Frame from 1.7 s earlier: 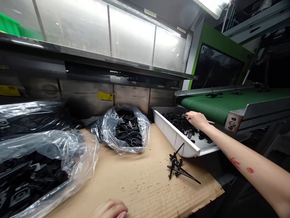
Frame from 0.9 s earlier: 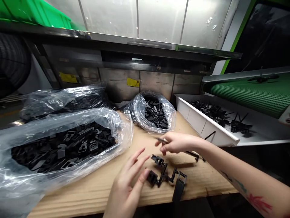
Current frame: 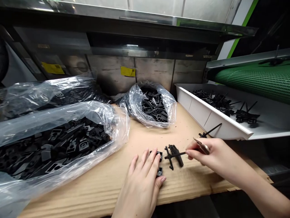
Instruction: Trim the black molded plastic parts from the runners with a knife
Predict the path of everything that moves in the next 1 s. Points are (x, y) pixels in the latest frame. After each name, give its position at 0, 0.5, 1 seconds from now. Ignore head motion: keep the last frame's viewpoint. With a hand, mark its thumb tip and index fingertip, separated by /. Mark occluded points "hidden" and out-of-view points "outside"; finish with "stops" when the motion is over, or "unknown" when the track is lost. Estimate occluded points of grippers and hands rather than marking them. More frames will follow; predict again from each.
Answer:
white-handled craft knife: (202, 147) (257, 155) (247, 162)
black plastic runner: (172, 156) (210, 134) (205, 140)
bunch of bare black runners: (207, 134) (207, 134) (206, 145)
left hand: (160, 175)/(160, 156) (156, 177)/(159, 164) (160, 174)/(161, 166)
right hand: (186, 151)/(188, 161) (232, 148)/(229, 146) (223, 154)/(218, 155)

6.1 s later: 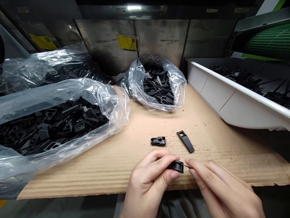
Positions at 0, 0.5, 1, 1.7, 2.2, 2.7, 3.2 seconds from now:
white-handled craft knife: (189, 167) (190, 182) (197, 177) (204, 173) (210, 174) (228, 176) (221, 170)
black notched plastic clip: (176, 167) (180, 175) (181, 177) (178, 166) (181, 167) (186, 175) (186, 176)
left hand: (176, 170)/(185, 163) (177, 172)/(189, 167) (170, 176)/(184, 169) (177, 172)/(183, 158) (172, 170)/(187, 168) (176, 172)/(190, 178) (174, 174)/(190, 179)
right hand: (195, 178)/(184, 166) (191, 194)/outside (202, 185)/(190, 181) (205, 180)/(196, 179) (215, 185)/(203, 173) (206, 185)/(194, 175) (203, 176)/(190, 170)

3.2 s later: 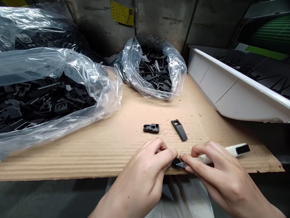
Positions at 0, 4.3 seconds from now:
black notched plastic clip: (151, 128) (181, 154)
left hand: (163, 160)/(179, 166) (177, 160)/(178, 146)

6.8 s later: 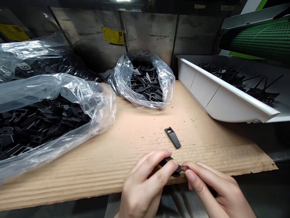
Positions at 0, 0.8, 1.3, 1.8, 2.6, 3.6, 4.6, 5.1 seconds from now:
white-handled craft knife: (184, 168) (185, 163) (186, 159) (184, 160) (181, 163) (182, 169) (200, 161) (209, 157)
black notched plastic clip: (172, 167) (172, 168) (174, 171) (171, 165) (173, 165) (171, 167) (89, 136) hidden
black tapered plastic lever: (173, 137) (173, 137) (173, 137) (173, 137) (173, 137) (173, 137) (173, 137) (176, 143)
left hand: (164, 175)/(177, 167) (168, 171)/(174, 160) (172, 176)/(183, 164) (171, 170)/(181, 163) (173, 166)/(185, 164) (169, 169)/(178, 167) (111, 151)/(112, 136) (179, 136)/(166, 141)

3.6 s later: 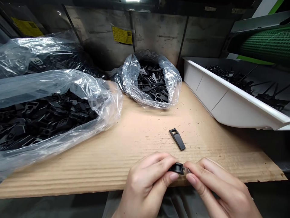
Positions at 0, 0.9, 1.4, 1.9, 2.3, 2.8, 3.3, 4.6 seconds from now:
white-handled craft knife: (187, 171) (205, 164) (215, 161) (193, 160) (179, 159) (179, 160) (210, 172) (180, 144)
black notched plastic clip: (177, 168) (98, 132) hidden hidden hidden hidden hidden hidden
black tapered plastic lever: (177, 139) (177, 139) (180, 144) (168, 157) (166, 158) (167, 159) (167, 158) (166, 169)
left hand: (175, 170)/(184, 169) (118, 148)/(120, 133) (184, 137)/(171, 142) (164, 160)/(169, 161) (162, 164)/(166, 168) (162, 165)/(167, 168) (164, 163)/(167, 165) (158, 170)/(165, 172)

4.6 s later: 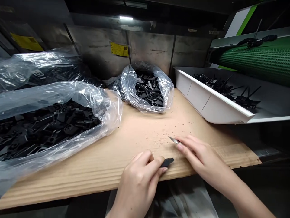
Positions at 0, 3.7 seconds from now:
white-handled craft knife: (177, 142) (180, 158)
black tapered plastic lever: (166, 163) (169, 150)
left hand: (160, 165)/(165, 167) (167, 154)/(175, 159)
right hand: (178, 147)/(172, 146) (186, 164)/(178, 159)

